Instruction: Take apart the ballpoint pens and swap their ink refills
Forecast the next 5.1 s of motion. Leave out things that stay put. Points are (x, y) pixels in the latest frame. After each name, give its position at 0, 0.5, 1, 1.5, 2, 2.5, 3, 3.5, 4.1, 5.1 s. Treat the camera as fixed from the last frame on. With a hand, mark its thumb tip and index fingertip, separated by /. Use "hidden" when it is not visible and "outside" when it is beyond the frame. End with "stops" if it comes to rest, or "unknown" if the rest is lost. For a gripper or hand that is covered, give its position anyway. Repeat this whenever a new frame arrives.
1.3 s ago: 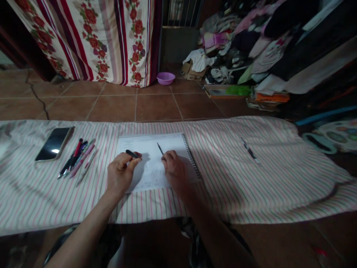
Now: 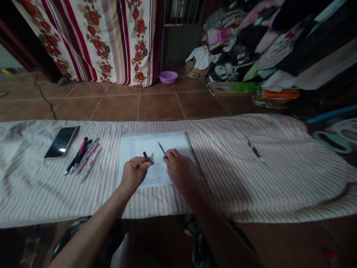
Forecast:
black pen section: (146, 156) (136, 150) (134, 151) (130, 148) (121, 145) (128, 146) (132, 147) (134, 149) (146, 157) (134, 164)
clear pen barrel: hidden hidden (146, 160) (147, 160) (145, 158) (152, 154) (156, 153) (155, 153) (156, 153) (150, 156)
left hand: (149, 161)/(149, 161) (145, 158)/(145, 156) (145, 158)/(144, 156) (143, 155)/(142, 153) (136, 150)/(135, 152) (139, 150)/(138, 154) (138, 151)/(131, 145) (140, 150)/(134, 142) (143, 152)/(143, 151) (123, 155)/(127, 152)
right hand: (165, 158)/(163, 159) (163, 159)/(163, 160) (149, 165)/(150, 160) (150, 163)/(151, 164) (151, 163)/(151, 163) (154, 158)/(154, 157) (157, 157)/(156, 155) (158, 156)/(157, 155) (160, 156)/(158, 154) (154, 159)/(153, 157)

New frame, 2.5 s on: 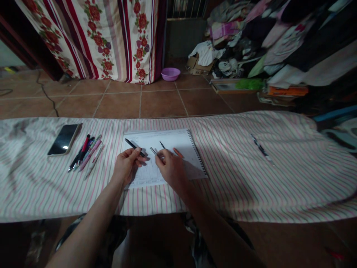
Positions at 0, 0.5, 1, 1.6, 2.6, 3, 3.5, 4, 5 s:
black pen section: (132, 144) (135, 146) (137, 148) (149, 155) (137, 163) (136, 165) (135, 164) (134, 163) (130, 166)
clear pen barrel: (155, 153) (159, 152) (158, 151) (159, 151) (154, 154) (146, 158) (145, 158) (133, 155) (123, 153)
left hand: (142, 149)/(141, 153) (141, 149)/(134, 143) (143, 149)/(137, 140) (147, 150)/(146, 150) (126, 153)/(130, 150) (124, 154)/(127, 151) (123, 155)/(125, 151) (123, 152)/(127, 152) (119, 151)/(119, 150)
right hand: (157, 156)/(157, 156) (161, 156)/(159, 154) (161, 155)/(160, 154) (163, 154)/(162, 153) (158, 157)/(157, 156) (150, 162)/(149, 160) (149, 161)/(148, 160) (140, 161)/(135, 159) (121, 166)/(123, 168)

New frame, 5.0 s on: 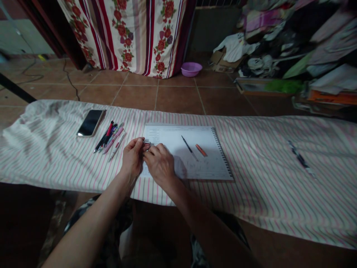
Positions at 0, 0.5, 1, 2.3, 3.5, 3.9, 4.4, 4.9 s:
black pen section: (154, 156) (152, 157) (155, 158) (155, 158) (157, 160) (157, 160) (157, 163) (159, 164)
clear pen barrel: (147, 143) (150, 142) (158, 143) (156, 140) (158, 142) (157, 142) (160, 143) (161, 144)
black ink refill: (187, 144) (187, 144) (187, 144) (170, 149) (168, 150) (168, 150) (167, 149) (163, 145)
left hand: (145, 140)/(144, 140) (146, 138)/(146, 139) (155, 139)/(154, 140) (154, 138)/(151, 136) (161, 141)/(156, 136) (161, 141)/(155, 134) (166, 144)/(159, 136) (166, 144)/(160, 136)
right hand: (144, 155)/(145, 157) (166, 149)/(165, 147) (205, 145)/(204, 148) (178, 157)/(178, 157) (175, 156)/(174, 157) (175, 157)/(173, 157) (173, 156)/(172, 158) (171, 152)/(171, 153)

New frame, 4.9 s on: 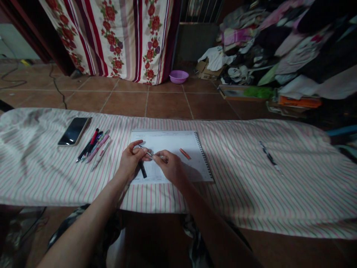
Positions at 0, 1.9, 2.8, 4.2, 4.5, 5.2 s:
black ink refill: (146, 151) (137, 142) stops
left hand: (149, 150)/(144, 142) (147, 146)/(142, 149) (143, 144)/(140, 146) (147, 147)/(145, 147) stops
right hand: (154, 157)/(155, 159) (165, 151)/(159, 151) (166, 149)/(163, 153) (156, 157)/(154, 153) (156, 157)/(153, 153) (161, 155)/(158, 152)

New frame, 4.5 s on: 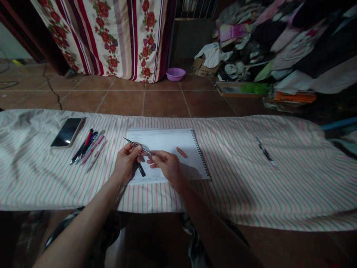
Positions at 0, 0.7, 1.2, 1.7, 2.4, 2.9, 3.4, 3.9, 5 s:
clear pen barrel: (144, 150) (144, 149) (145, 150) (145, 150) (145, 149) (146, 148) (148, 149) (153, 147) (157, 149)
black ink refill: (131, 142) (130, 142) (131, 142) (132, 142) (131, 143) (130, 144) (132, 146) (144, 146) hidden
left hand: (143, 147)/(141, 147) (142, 146)/(139, 147) (143, 147)/(140, 147) (144, 147)/(140, 147) (144, 147)/(141, 146) (144, 147)/(142, 146) (145, 149)/(144, 146) (138, 143)/(142, 143) (148, 150)/(148, 152)
right hand: (151, 157)/(149, 153) (156, 155)/(154, 151) (158, 154)/(152, 151) (156, 155)/(151, 152) (151, 152)/(150, 150) (152, 151)/(150, 150) (154, 150)/(153, 149) (161, 148)/(161, 148) (161, 149)/(161, 148)

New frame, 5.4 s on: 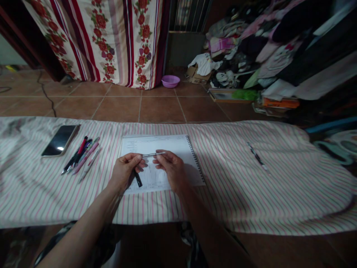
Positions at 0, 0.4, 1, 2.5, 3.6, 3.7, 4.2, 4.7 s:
clear pen barrel: (152, 154) (152, 155) (151, 158) (152, 159) stops
right hand: (157, 155)/(157, 152) (156, 156)/(157, 155) (156, 154)/(155, 159) (157, 161)/(156, 160) (159, 162)/(156, 162) (158, 162)/(156, 164) (158, 160)/(156, 160) (157, 161)/(156, 167)

